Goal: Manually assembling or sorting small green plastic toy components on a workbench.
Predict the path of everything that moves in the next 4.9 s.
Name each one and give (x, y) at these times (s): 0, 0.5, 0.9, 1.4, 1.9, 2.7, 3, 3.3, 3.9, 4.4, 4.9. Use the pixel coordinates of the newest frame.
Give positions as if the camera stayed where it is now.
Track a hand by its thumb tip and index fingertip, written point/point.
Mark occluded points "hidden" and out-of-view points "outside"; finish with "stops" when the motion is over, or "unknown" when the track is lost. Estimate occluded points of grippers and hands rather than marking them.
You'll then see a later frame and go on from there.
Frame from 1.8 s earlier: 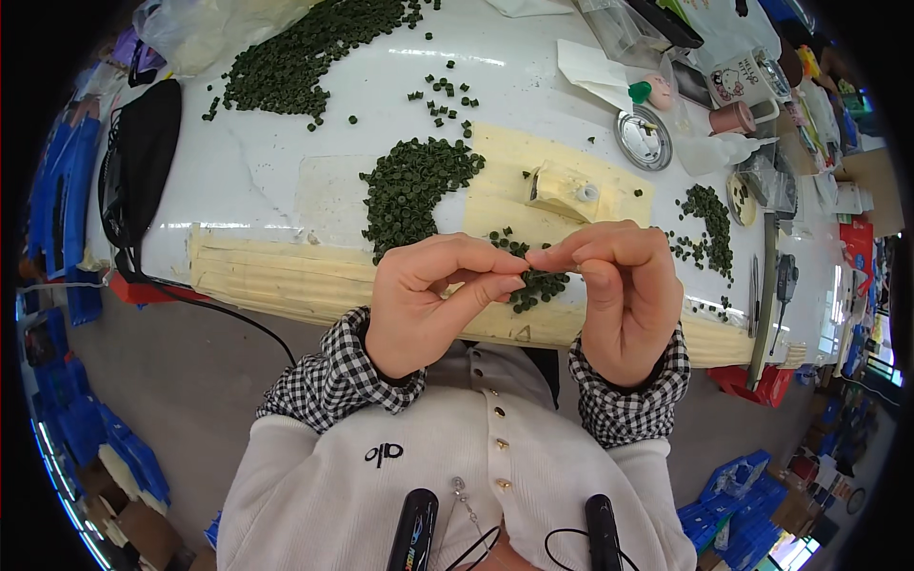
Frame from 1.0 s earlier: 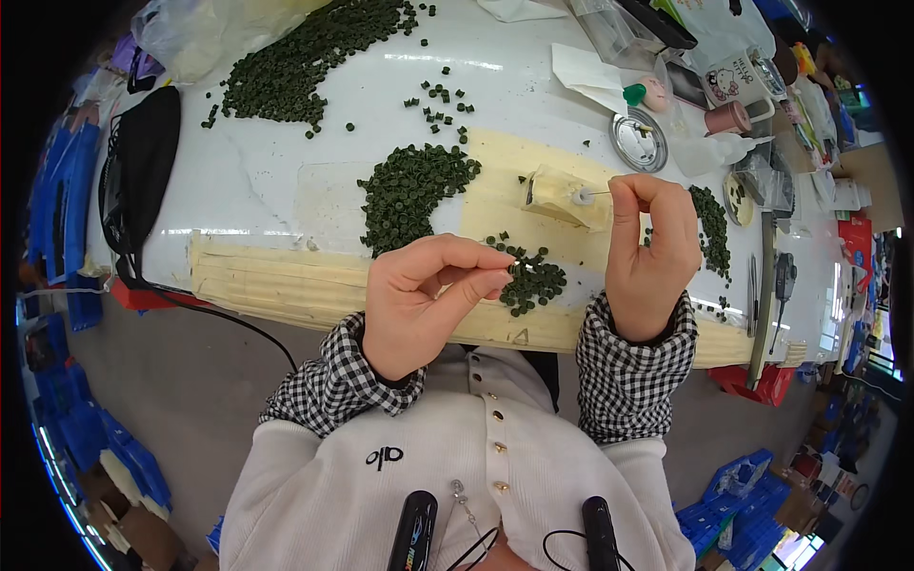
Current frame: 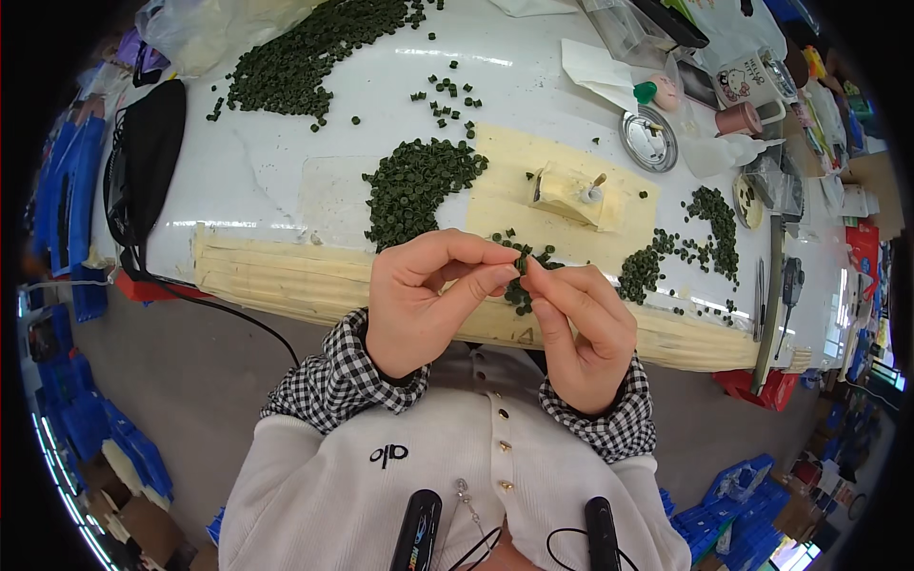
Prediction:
small green two-part plastic wheel: (520, 264) (521, 268) (524, 271) (519, 272) (518, 273) (513, 276) (490, 269) hidden hidden hidden hidden
small green plastic cap: hidden hidden hidden hidden hidden hidden hidden hidden hidden (580, 277) (542, 291)
left hand: (499, 276)/(510, 257) (498, 278)/(511, 263) (504, 281)/(515, 262) (497, 282)/(509, 267) (494, 277)/(507, 265) (492, 283)/(498, 271) (471, 277)/(476, 264) (477, 272)/(490, 255) (430, 262)/(426, 255) (431, 251)/(431, 245) (490, 287)/(494, 272)
right hand: (535, 301)/(532, 260) (532, 307)/(530, 266) (534, 307)/(533, 269) (531, 305)/(529, 272) (528, 308)/(527, 271) (528, 315)/(526, 278) (618, 301)/(629, 288) (611, 301)/(616, 290) (600, 294)/(609, 278) (575, 291)/(577, 266) (540, 304)/(543, 284)

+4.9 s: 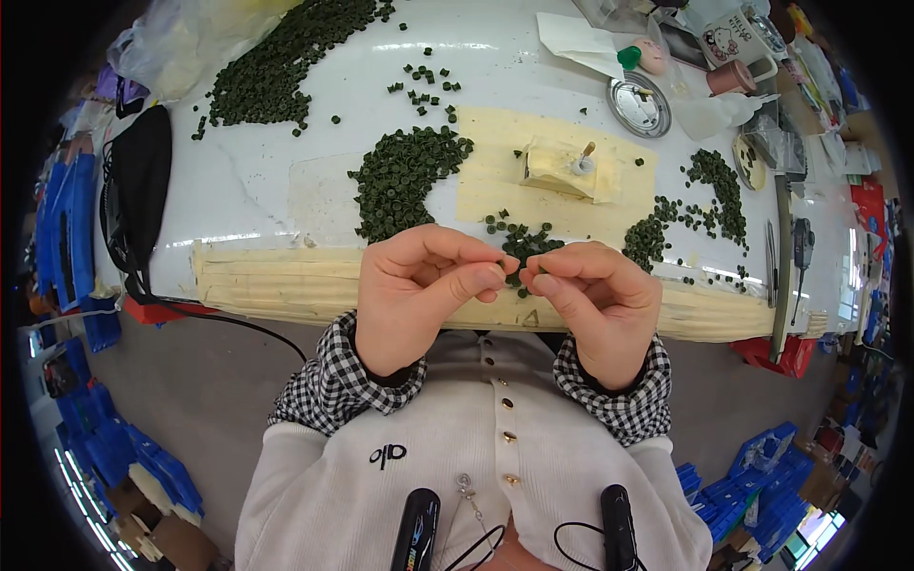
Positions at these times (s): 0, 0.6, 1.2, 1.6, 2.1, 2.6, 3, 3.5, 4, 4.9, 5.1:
needle applicator with tan handle: (588, 150) (588, 150) (588, 150) (588, 150) (588, 150) (588, 150) (588, 150) (591, 154) (561, 239) (588, 155) (584, 153)
small green plastic cylinder: (504, 267) (517, 262) (513, 260) (513, 255) (509, 259) (512, 256) (508, 251) (500, 242) (509, 253) stops
small green plastic cap: (541, 271) (526, 260) (519, 261) (519, 254) (513, 259) (518, 256) (511, 251) (503, 242) (512, 253) stops
left hand: (486, 272)/(490, 256) (500, 273)/(514, 247) (498, 267)/(510, 248) (496, 271)/(512, 235) (487, 269)/(498, 250) (493, 270)/(501, 244) (491, 268)/(499, 241) (487, 258)/(495, 232) (493, 271)/(501, 245) stops
right hand: (540, 285)/(542, 264) (529, 274)/(533, 251) (526, 282)/(526, 256) (523, 284)/(521, 252) (519, 289)/(512, 259) (527, 286)/(523, 254) (554, 261)/(557, 227) (604, 160)/(615, 150) (572, 235)/(563, 223) (598, 157)/(608, 147) (617, 172)/(621, 149)

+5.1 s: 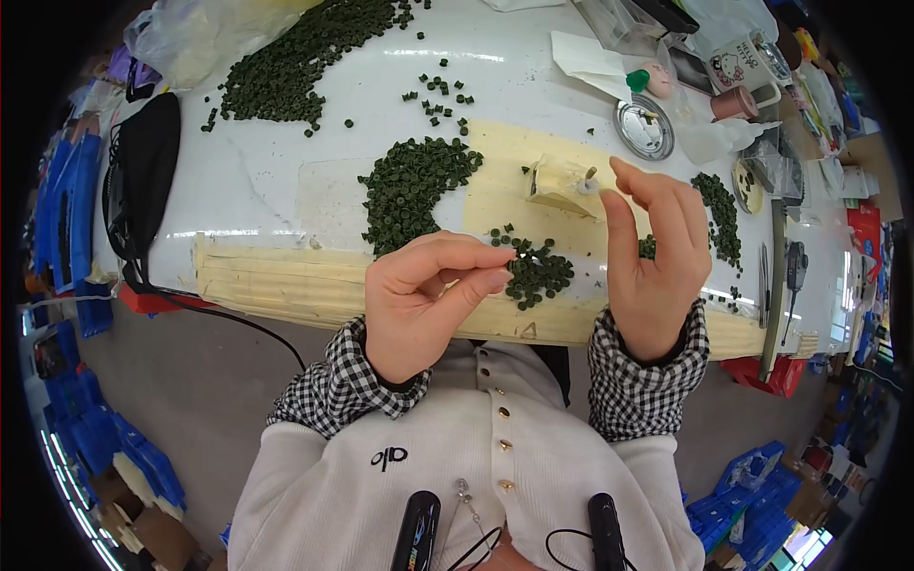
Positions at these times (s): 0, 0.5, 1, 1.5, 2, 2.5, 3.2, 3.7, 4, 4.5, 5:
small green plastic cylinder: hidden hidden hidden hidden hidden (375, 217) (495, 274) (512, 274) (522, 276) (518, 273) (521, 268)
small green plastic cap: hidden hidden hidden hidden hidden hidden (542, 287) (521, 276) (531, 275) (523, 271) (526, 267)
left hand: (494, 284)/(503, 256) (495, 283)/(509, 258) (484, 273)/(493, 254) (435, 270)/(432, 258) (431, 261)/(435, 246) (369, 228)/(372, 210) (472, 279)/(492, 252) (495, 277)/(510, 265) (499, 272)/(516, 271) (495, 262)/(509, 270) (503, 264)/(506, 272)
right hand: (621, 193)/(626, 172) (529, 307)/(524, 264) (609, 267)/(610, 232) (592, 276)/(592, 248) (646, 273)/(652, 261) (619, 285)/(625, 276) (543, 296)/(552, 282) (522, 284)/(532, 272) (528, 282)/(538, 268) (526, 289)/(529, 267) (525, 307)/(519, 275)

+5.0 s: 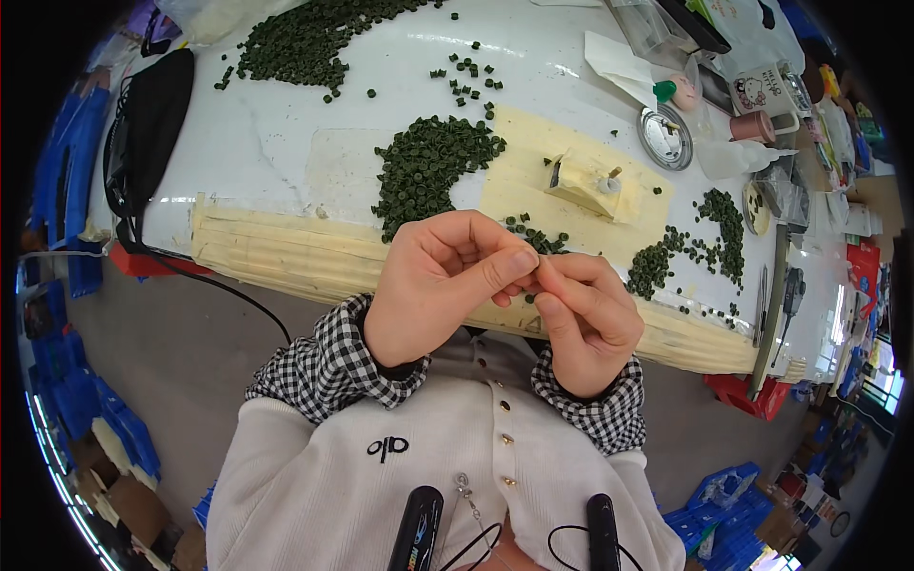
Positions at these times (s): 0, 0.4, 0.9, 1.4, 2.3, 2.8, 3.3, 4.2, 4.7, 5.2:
needle applicator with tan handle: (614, 173) (614, 173) (614, 173) (614, 173) (661, 195) (588, 260) (641, 233) (617, 171) stops
small green plastic cylinder: (537, 258) (541, 254) (534, 263) (539, 273) (529, 257) (534, 265) (535, 264) (533, 257) (512, 271) hidden
small green plastic cap: (542, 258) (545, 254) (539, 263) (541, 274) (532, 257) (537, 265) (538, 265) (537, 258) (514, 271) hidden
left hand: (522, 252)/(522, 261) (524, 264)/(533, 245) (512, 276)/(524, 256) (514, 280)/(528, 264) (507, 266)/(520, 248) (513, 273)/(523, 259) (511, 273)/(527, 255) (508, 267)/(521, 250) (490, 277)/(498, 269) (467, 238)/(474, 225)
right hand: (536, 299)/(535, 265) (540, 289)/(545, 254) (538, 296)/(541, 262) (540, 301)/(542, 270) (668, 195)/(682, 198) (582, 258)/(592, 248) (657, 226)/(649, 217) (547, 299)/(547, 258) (608, 285)/(619, 271) (640, 288)/(650, 286)

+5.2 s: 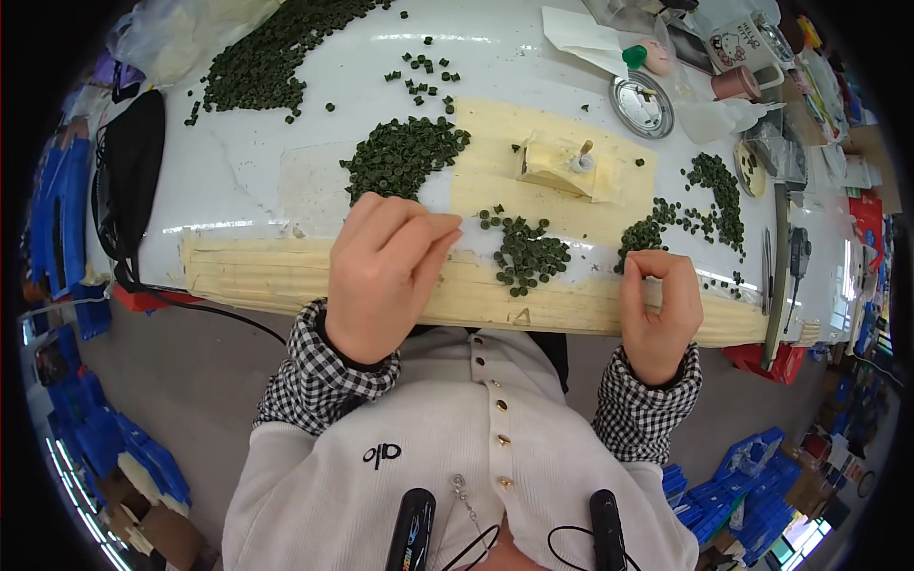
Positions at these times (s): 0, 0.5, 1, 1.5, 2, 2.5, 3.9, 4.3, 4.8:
needle applicator with tan handle: (586, 148) (586, 148) (586, 148) (586, 148) (586, 148) (586, 148) (586, 148) (586, 148) (587, 236)
small green plastic cylinder: hidden hidden (494, 275) (496, 270) (508, 269) (501, 259) (513, 258) (505, 249) (513, 258)
small green plastic cap: hidden hidden (531, 271) (534, 271) (515, 268) (504, 259) (518, 257) (508, 249) (516, 258)
left hand: (442, 237)/(446, 224) (438, 248)/(439, 237) (478, 279)/(483, 264) (482, 273)/(485, 262) (487, 281)/(499, 257) (479, 273)/(489, 251) (485, 266)/(498, 247) (487, 267)/(495, 245) (491, 274)/(503, 251)
right hand: (633, 267)/(643, 264) (588, 277)/(589, 259) (529, 286)/(526, 258) (534, 283)/(534, 261) (519, 278)/(526, 261) (512, 290)/(509, 259) (531, 286)/(533, 250) (591, 155)/(604, 136) (586, 229)/(587, 219)

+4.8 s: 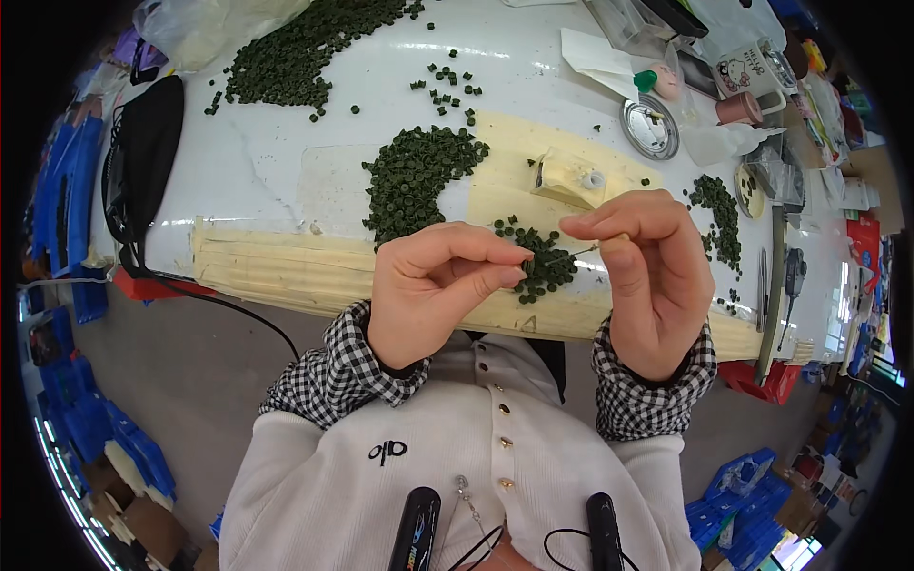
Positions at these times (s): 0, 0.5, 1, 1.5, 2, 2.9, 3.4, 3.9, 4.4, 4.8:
needle applicator with tan handle: (600, 246) (574, 251) (605, 169) (597, 166) stops
small green plastic cylinder: hidden hidden hidden hidden hidden hidden hidden (470, 243) (487, 236) (518, 276)
left hand: (504, 279)/(517, 258) (505, 278)/(515, 261) (503, 275)/(517, 257) (498, 262)/(506, 244) (502, 268)/(511, 250) (498, 273)/(509, 256) (441, 230)/(440, 221) (463, 251)/(466, 239) (470, 244)/(474, 230) (503, 285)/(520, 262)
right hand: (598, 239)/(599, 230) (572, 246)/(571, 237) (617, 170)/(628, 165) (550, 286)/(547, 246) (534, 294)/(529, 255) (629, 271)/(637, 269) (630, 265)/(640, 262) (595, 274)/(603, 257) (568, 291)/(562, 269) (556, 294)/(546, 274)

